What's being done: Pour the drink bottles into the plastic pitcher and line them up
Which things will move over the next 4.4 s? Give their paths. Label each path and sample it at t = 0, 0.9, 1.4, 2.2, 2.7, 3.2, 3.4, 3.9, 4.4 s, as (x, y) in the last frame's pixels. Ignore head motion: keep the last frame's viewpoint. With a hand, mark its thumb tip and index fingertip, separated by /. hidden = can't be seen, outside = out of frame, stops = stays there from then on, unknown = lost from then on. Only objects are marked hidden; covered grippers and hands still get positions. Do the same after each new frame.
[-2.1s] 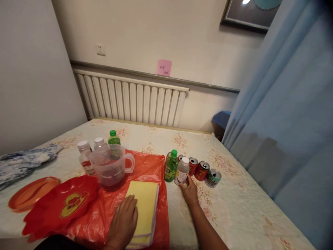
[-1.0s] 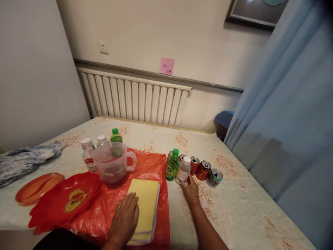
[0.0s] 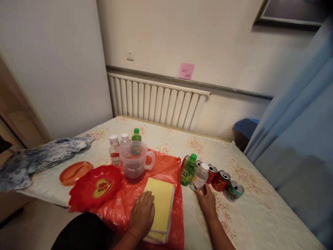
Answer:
clear bottle with red and white label: (115, 152) (115, 152) (113, 154) (130, 144) (152, 195) (154, 196) (151, 197) (148, 200) (149, 199)
white bottle cap: (113, 138) (113, 138) (120, 134) (138, 126) (157, 166) (157, 166) (157, 162) hidden hidden
left hand: (150, 204)/(154, 197) (151, 188)/(153, 191) (151, 188)/(153, 190) (151, 186)/(153, 186) (149, 183)/(156, 191) (143, 198)/(156, 184) (139, 197)/(153, 185) (132, 200)/(148, 185) (132, 202)/(147, 186)
right hand: (197, 188)/(202, 181) (153, 152)/(155, 149) (111, 146)/(105, 135) (133, 131)/(136, 125) (156, 171)/(154, 170) (156, 172)/(156, 172) (158, 160)/(160, 163) (155, 187)/(156, 193) (153, 164)/(155, 157)

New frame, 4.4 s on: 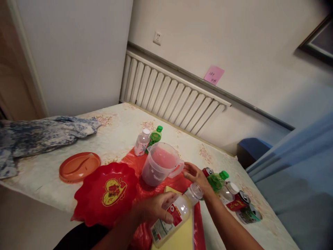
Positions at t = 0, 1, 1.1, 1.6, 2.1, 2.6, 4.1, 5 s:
clear bottle with red and white label: (175, 215) (172, 208) (172, 205) (169, 193) (170, 193) stops
translucent plastic pitcher: (160, 165) (189, 148) (199, 148) (223, 179) (230, 202) (229, 199) stops
left hand: (172, 226)/(182, 203) (169, 219)/(178, 195) (169, 215)/(178, 191) (167, 207)/(172, 181) (166, 204)/(172, 181) (168, 205)/(173, 181) stops
right hand: (184, 174)/(183, 165) (211, 143)/(218, 154) (221, 143)/(230, 155) (250, 162)/(258, 175) (249, 180)/(250, 186) (243, 178)/(251, 185) (241, 174)/(248, 181) (240, 175)/(248, 182)

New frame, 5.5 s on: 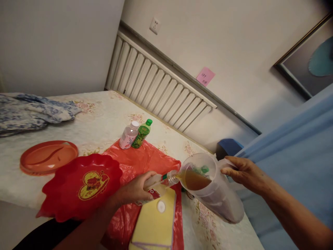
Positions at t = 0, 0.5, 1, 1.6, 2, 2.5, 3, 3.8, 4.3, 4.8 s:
clear bottle with red and white label: (157, 186) (157, 186) (157, 187) (157, 186) (157, 186) (156, 187) (154, 190) (157, 217) (148, 217) (168, 238)
translucent plastic pitcher: (211, 187) (212, 187) (212, 187) (212, 186) (212, 186) (206, 189) (179, 178) (146, 165) (149, 169) (149, 169)
left hand: (152, 198)/(157, 176) (152, 198)/(158, 177) (151, 198)/(157, 176) (152, 198)/(158, 177) (153, 198)/(159, 178) (152, 198)/(158, 177) (149, 203)/(157, 182) (146, 243)/(160, 207) (143, 243)/(154, 197) outside/(168, 213)

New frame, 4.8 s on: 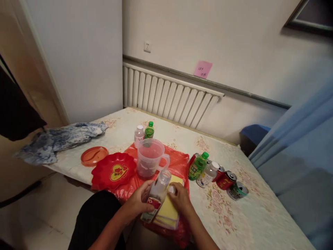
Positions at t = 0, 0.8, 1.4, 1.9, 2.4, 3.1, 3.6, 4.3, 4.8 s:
clear bottle with red and white label: (156, 197) (187, 221) (183, 222) (182, 222) (182, 222) (181, 213) (188, 210) (210, 209) (226, 200)
white bottle cap: (172, 190) (208, 195) (205, 197) (200, 196) (201, 196) (191, 181) (197, 176) (225, 184) (245, 185)
left hand: (155, 210)/(159, 184) (189, 238)/(189, 206) (182, 236)/(187, 207) (180, 236)/(186, 207) (181, 237)/(186, 207) (185, 226)/(183, 197) (193, 220)/(189, 193) (181, 215)/(183, 200) (172, 199)/(175, 186)
right hand: (170, 193)/(168, 187) (214, 205)/(214, 198) (208, 204)/(205, 196) (200, 206)/(201, 194) (200, 205)/(200, 185) (194, 217)/(192, 189) (186, 225)/(186, 203) (209, 220)/(210, 205) (223, 206)/(227, 197)

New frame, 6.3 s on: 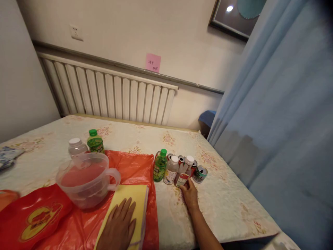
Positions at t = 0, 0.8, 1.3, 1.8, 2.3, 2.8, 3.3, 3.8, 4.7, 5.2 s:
clear bottle with red and white label: (184, 173) (184, 172) (184, 172) (185, 172) (184, 172) (185, 171) (185, 171) (185, 171) (171, 172) (171, 172)
left hand: (133, 220)/(136, 204) (133, 219)/(136, 204) (133, 219)/(136, 204) (133, 219)/(136, 204) (133, 219)/(136, 204) (133, 219)/(136, 204) (133, 219)/(136, 204) (132, 220)/(136, 205) (134, 223)/(136, 207) (139, 207)/(136, 205)

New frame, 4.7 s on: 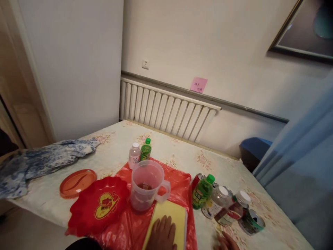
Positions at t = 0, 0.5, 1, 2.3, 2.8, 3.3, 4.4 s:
translucent plastic pitcher: (146, 185) (146, 185) (146, 185) (146, 185) (146, 185) (146, 185) (161, 154)
green tea bottle: (146, 151) (146, 151) (144, 154) (187, 235) (177, 248) (173, 244) (167, 227)
green bottle cap: (148, 141) (148, 141) (147, 143) (204, 212) (188, 210) hidden hidden
left hand: (173, 244)/(175, 226) (176, 227)/(173, 223) unknown

